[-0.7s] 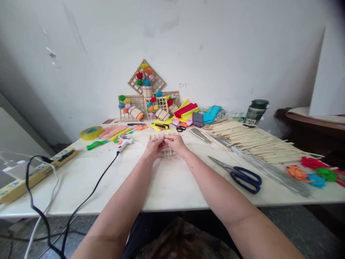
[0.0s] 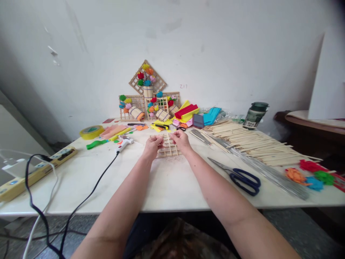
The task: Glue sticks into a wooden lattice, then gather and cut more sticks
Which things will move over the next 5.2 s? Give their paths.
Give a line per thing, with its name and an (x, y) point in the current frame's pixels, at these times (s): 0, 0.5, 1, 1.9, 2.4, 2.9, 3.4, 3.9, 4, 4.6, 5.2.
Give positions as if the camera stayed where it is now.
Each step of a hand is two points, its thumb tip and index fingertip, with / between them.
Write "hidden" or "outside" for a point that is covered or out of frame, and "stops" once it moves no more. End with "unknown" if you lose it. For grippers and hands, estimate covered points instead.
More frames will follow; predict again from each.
left hand: (164, 137)/(162, 140) (164, 136)/(165, 143) (164, 134)/(170, 142) stops
right hand: (170, 134)/(174, 136) (167, 136)/(167, 139) (165, 139)/(164, 140) (187, 126)/(188, 128) (174, 135)/(173, 135) (170, 137)/(168, 137) (168, 138)/(165, 139) (169, 137)/(167, 138) stops

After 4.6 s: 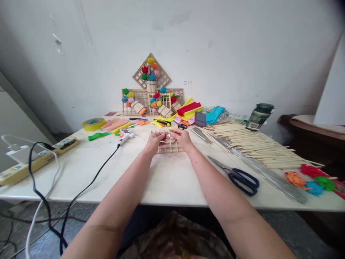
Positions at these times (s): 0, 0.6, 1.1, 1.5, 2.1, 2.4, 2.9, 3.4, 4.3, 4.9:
left hand: (168, 133)/(169, 135) (170, 134)/(169, 137) (171, 135)/(167, 139) (171, 135)/(166, 138) (170, 135)/(168, 138) (170, 136)/(170, 137) (171, 134)/(169, 135) (171, 138)/(171, 135) (163, 135)/(161, 137) (162, 142)/(161, 141)
right hand: (170, 133)/(168, 131) (170, 132)/(169, 133) (170, 135)/(172, 135) (170, 135)/(170, 137) (169, 134)/(169, 136) (169, 134)/(170, 135) (169, 131)/(170, 133) (171, 136)/(173, 138) (171, 143)/(172, 146) (170, 147)/(169, 147)

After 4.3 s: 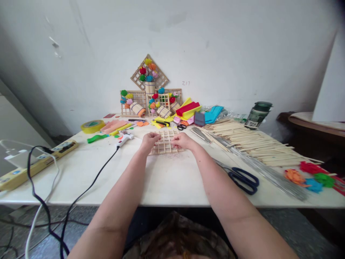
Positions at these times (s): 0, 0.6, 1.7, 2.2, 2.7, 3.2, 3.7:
left hand: (162, 136)/(160, 138) (161, 143)/(160, 141) (158, 131)/(157, 135) (162, 134)/(161, 139) (155, 128)/(156, 132) (148, 132)/(148, 135) (143, 129)/(144, 133)
right hand: (170, 143)/(172, 146) (170, 148)/(168, 148) (153, 148)/(153, 148) (180, 122)/(179, 127) (180, 138)/(181, 138) (180, 144)/(181, 141) (179, 140)/(178, 139)

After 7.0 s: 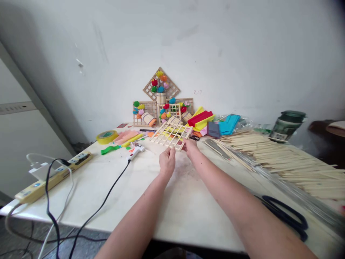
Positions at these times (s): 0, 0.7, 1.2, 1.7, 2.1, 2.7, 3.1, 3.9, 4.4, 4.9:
wooden stick lattice: (172, 134) (155, 133) stops
left hand: (173, 147)/(172, 157) (181, 170)/(181, 174) (183, 171)/(180, 174) (181, 170)/(180, 173) (180, 166)/(180, 171) (171, 145)/(175, 150) (177, 148)/(181, 153) (181, 150)/(180, 157) (192, 159)/(191, 165) (192, 160)/(190, 163)
right hand: (182, 139)/(182, 138) (163, 134)/(163, 134) (162, 134)/(161, 134) (162, 136)/(163, 136) (168, 136)/(169, 138) (170, 143)/(170, 146) (174, 154)/(173, 152) (187, 175)/(182, 173) (221, 150)/(221, 153) (274, 198)/(265, 190)

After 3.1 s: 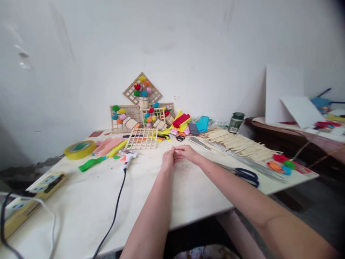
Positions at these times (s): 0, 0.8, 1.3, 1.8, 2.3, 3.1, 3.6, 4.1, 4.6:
large dark blue scissors: (241, 173) (241, 173) (241, 173) (241, 173) (235, 170) (183, 147) stops
short wooden stick: (200, 145) (200, 145) (200, 145) (200, 145) (200, 145) (200, 145) (200, 145) (201, 144) (187, 141)
left hand: (175, 147)/(180, 151) (181, 148)/(180, 154) (191, 154)/(190, 158) (191, 154)/(188, 157) (190, 155)/(188, 159) (186, 152)/(185, 157) (186, 152)/(184, 156) (186, 153)/(184, 157) (184, 144)/(181, 147)
right hand: (175, 152)/(172, 151) (194, 166)/(187, 166) (206, 144)/(206, 146) (244, 168)/(237, 165) (238, 169)/(233, 168) unknown

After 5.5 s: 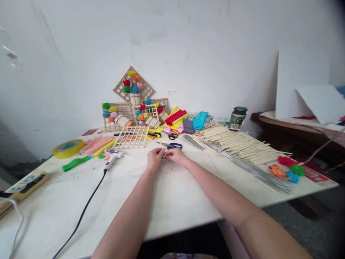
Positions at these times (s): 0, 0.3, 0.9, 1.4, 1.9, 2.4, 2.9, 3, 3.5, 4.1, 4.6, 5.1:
small bunch of wooden sticks: hidden hidden (201, 142) (201, 142) (201, 142) (199, 140) (198, 133) (191, 133) (171, 146) (171, 149) stops
right hand: (165, 158)/(165, 159) (171, 151)/(171, 153) (207, 148)/(207, 145) (209, 145)/(209, 144) (205, 146)/(206, 144) (205, 146)/(205, 144) (201, 140)/(201, 141) (192, 141)/(192, 144) (172, 154)/(172, 156) (170, 155)/(169, 156) (171, 155)/(169, 156) (167, 157)/(168, 159)

